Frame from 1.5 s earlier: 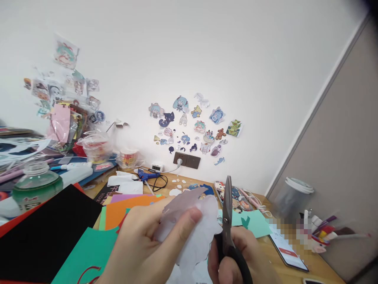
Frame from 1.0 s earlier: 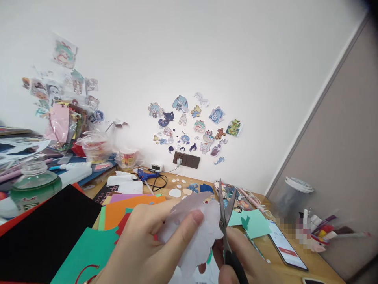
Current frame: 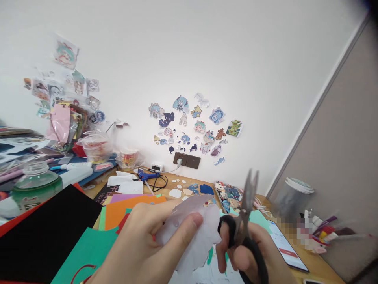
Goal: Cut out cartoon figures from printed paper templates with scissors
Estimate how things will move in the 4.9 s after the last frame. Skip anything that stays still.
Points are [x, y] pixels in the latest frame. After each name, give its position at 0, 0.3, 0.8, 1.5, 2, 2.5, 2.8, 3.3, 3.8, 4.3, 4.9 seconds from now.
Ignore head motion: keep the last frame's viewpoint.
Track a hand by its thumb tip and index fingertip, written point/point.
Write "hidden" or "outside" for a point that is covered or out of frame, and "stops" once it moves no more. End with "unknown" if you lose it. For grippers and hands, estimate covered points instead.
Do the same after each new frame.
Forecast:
black-handled scissors: [242, 230] [238, 228] [273, 216] [222, 232] [205, 244] [207, 256] stops
white paper figure cutout: [195, 231] [199, 225] [225, 232] [196, 185] [199, 225] [202, 235] [201, 238] [199, 245] [199, 245] [199, 245] hidden
thin roll of white tape: hidden hidden hidden hidden hidden [218, 225] [217, 224] [213, 223] [209, 233] [204, 235] [206, 236]
left hand: [200, 216]/[187, 248] [193, 207]/[181, 243] [213, 221]/[207, 233] [191, 186]/[186, 189] [198, 233]/[197, 226] [198, 248]/[198, 239] [203, 254]/[198, 244] [205, 236]/[201, 235] [200, 231]/[203, 228] [199, 231]/[206, 225] [204, 244]/[206, 220]
right hand: [240, 265]/[222, 253] [211, 260]/[205, 238] [232, 212]/[235, 213] [224, 253]/[228, 244] [209, 244]/[209, 241] [219, 228]/[221, 224] [221, 233]/[224, 234] [206, 241]/[204, 239] [209, 241]/[212, 223] [204, 245]/[201, 226] [202, 249]/[199, 228]

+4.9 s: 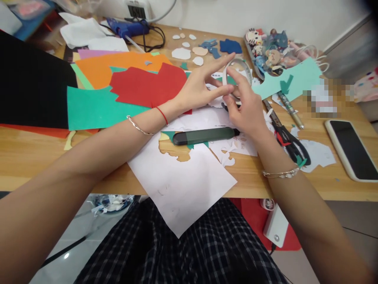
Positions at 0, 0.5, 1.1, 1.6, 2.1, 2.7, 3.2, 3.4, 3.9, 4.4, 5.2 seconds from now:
white paper figure cutout: hidden hidden hidden hidden [222, 94] [217, 91] [212, 106] [209, 106] [189, 101] [214, 105] [216, 109]
thin roll of white tape: [237, 78] [230, 86] [227, 107] [265, 81] [257, 75] [242, 92] [240, 94] [239, 94] [243, 90] [245, 73] [239, 83]
left hand: [233, 87]/[241, 57] [224, 70]/[228, 62] [226, 92]/[237, 89] [222, 103]/[231, 85] [218, 103]/[233, 85] [213, 99]/[227, 88] [199, 110]/[224, 117] [201, 105]/[230, 110] [210, 96]/[201, 88] [218, 91]/[227, 83] [226, 92]/[230, 84]
right hand: [227, 97]/[228, 69] [222, 102]/[217, 82] [238, 85]/[233, 84] [284, 65]/[288, 59] [253, 82]/[261, 67] [238, 98]/[235, 88] [236, 98]/[230, 90] [237, 98]/[231, 90] [237, 98]/[235, 86] [241, 85]/[242, 75] [233, 97]/[233, 73]

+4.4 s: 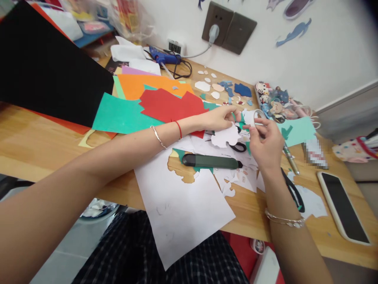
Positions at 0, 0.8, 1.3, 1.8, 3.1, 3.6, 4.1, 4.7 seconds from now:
white paper figure cutout: [225, 136] [225, 140] [226, 139] [230, 134] [237, 132] [238, 127] [232, 133] [231, 134]
thin roll of white tape: [255, 119] [249, 125] [246, 136] hidden hidden hidden hidden hidden
mint green paper sheet: [297, 131] [297, 131] [297, 131] [297, 131] [297, 131] [280, 127] [284, 130] [287, 131]
left hand: [230, 126]/[239, 122] [236, 128]/[242, 124] [239, 124]/[239, 124] [239, 118]/[243, 114] [251, 122]/[245, 124] [244, 119]/[238, 122] [241, 129]/[238, 127] [241, 130]/[238, 129]
right hand: [251, 127]/[252, 120] [242, 134]/[245, 116] [251, 128]/[249, 125] [244, 130]/[245, 129] [253, 126]/[252, 124] [291, 126]/[287, 121] [274, 133]/[289, 116] unknown

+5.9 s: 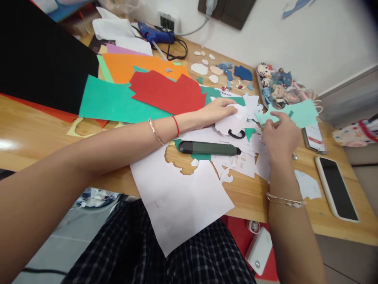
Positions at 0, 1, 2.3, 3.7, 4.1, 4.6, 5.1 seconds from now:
white paper figure cutout: [232, 120] [235, 124] [237, 126] stops
left hand: [237, 112]/[235, 115] [240, 113]/[228, 118] [241, 117]/[228, 121] [239, 117]/[230, 121] [240, 118]/[233, 124] [240, 118]/[230, 122] [239, 118]/[230, 122]
right hand: [270, 122]/[271, 113] [245, 114]/[243, 116] [250, 116]/[246, 117] [247, 119]/[242, 122] [247, 117]/[243, 121] [249, 118]/[245, 121] [249, 120]/[247, 125]

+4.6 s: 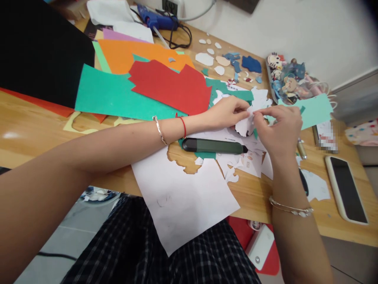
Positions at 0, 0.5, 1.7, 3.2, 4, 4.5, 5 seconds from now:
left hand: [249, 114]/[238, 118] [249, 113]/[239, 118] [253, 105]/[242, 112] [247, 114]/[240, 121] [249, 115]/[240, 121] [247, 114]/[240, 120] [246, 112]/[243, 116]
right hand: [259, 114]/[254, 117] [259, 116]/[256, 122] [260, 113]/[271, 101] [253, 114]/[249, 117] [254, 115]/[248, 118] [256, 114]/[250, 118] [256, 112]/[251, 115]

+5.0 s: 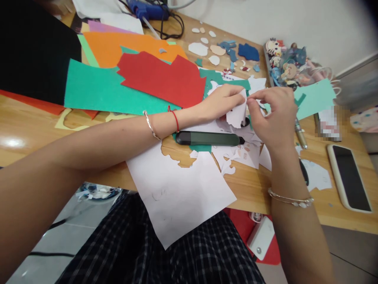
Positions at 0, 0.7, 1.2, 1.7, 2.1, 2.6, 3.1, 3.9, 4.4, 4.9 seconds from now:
right hand: [252, 101]/[246, 103] [249, 101]/[245, 101] [250, 101]/[247, 101] [250, 101]/[247, 100] [251, 102]/[246, 99] [252, 103]/[246, 100] [250, 105]/[246, 103] [249, 104]/[246, 104] [253, 104]/[252, 108] [261, 104]/[263, 105]

